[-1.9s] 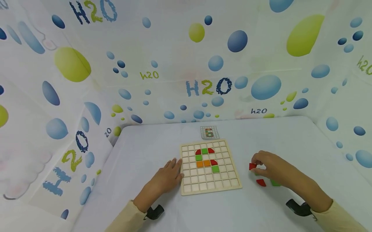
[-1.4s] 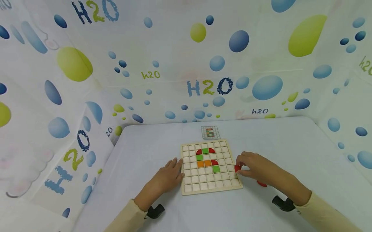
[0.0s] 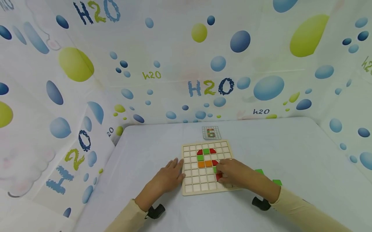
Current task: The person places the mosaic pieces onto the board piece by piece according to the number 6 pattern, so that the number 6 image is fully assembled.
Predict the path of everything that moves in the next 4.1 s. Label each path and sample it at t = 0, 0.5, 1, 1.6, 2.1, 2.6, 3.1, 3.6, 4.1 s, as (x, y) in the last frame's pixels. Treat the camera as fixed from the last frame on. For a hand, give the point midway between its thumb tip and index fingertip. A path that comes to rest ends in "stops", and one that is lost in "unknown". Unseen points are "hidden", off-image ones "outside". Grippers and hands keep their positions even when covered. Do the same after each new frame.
right hand: (215, 179) (215, 179) (214, 179) (213, 179) (213, 178) (212, 179) (212, 179) (220, 171) (238, 164)

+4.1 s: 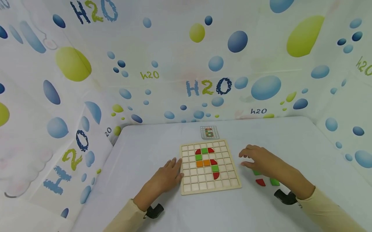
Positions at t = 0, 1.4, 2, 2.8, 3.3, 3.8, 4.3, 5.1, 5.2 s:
green square tile: (274, 182) (274, 182) (274, 181) (275, 181) (271, 178) (263, 172) (251, 169) (232, 170) (230, 170)
right hand: (236, 163) (270, 177) (269, 182) (270, 183) (267, 180) (260, 175) (247, 172) (229, 171) (226, 171)

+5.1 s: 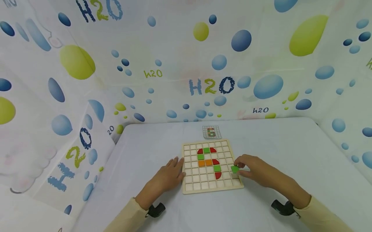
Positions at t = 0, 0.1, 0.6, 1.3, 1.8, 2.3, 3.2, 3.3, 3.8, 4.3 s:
green square tile: (235, 169) (232, 170) (222, 172) (213, 174) (212, 175) stops
right hand: (231, 171) (229, 171) (218, 173) (209, 178) (208, 179) (208, 179) (207, 179) (207, 179) (209, 175) (221, 169)

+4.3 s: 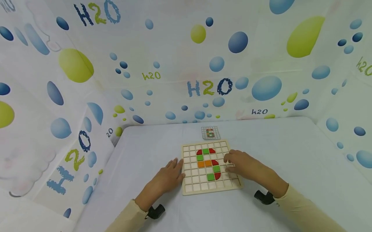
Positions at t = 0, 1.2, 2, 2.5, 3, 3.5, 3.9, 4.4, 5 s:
red quarter-circle tile: (263, 182) (263, 182) (263, 182) (262, 182) (262, 182) (261, 181) (258, 179) (248, 175) (232, 173)
right hand: (221, 169) (248, 172) (257, 183) (257, 185) (257, 185) (256, 184) (253, 182) (242, 177) (226, 176)

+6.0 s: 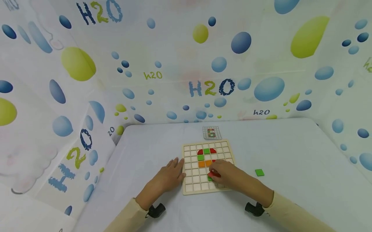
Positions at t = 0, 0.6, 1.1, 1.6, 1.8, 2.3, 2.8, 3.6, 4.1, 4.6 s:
red quarter-circle tile: (212, 174) (205, 176) stops
right hand: (207, 176) (200, 179) (199, 180) (200, 180) (199, 180) (200, 180) (200, 179) (221, 166) (241, 161) (253, 164)

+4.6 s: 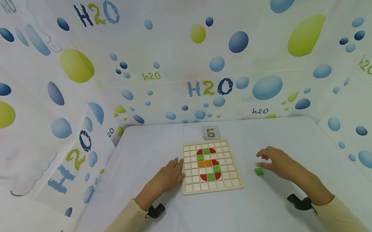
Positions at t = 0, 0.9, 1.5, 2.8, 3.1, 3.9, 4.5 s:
green square tile: (259, 171) (259, 171) (259, 171) (259, 170) (259, 170) (242, 162) (230, 161)
right hand: (253, 163) (254, 172) (254, 174) (254, 173) (253, 172) (238, 166) (226, 164)

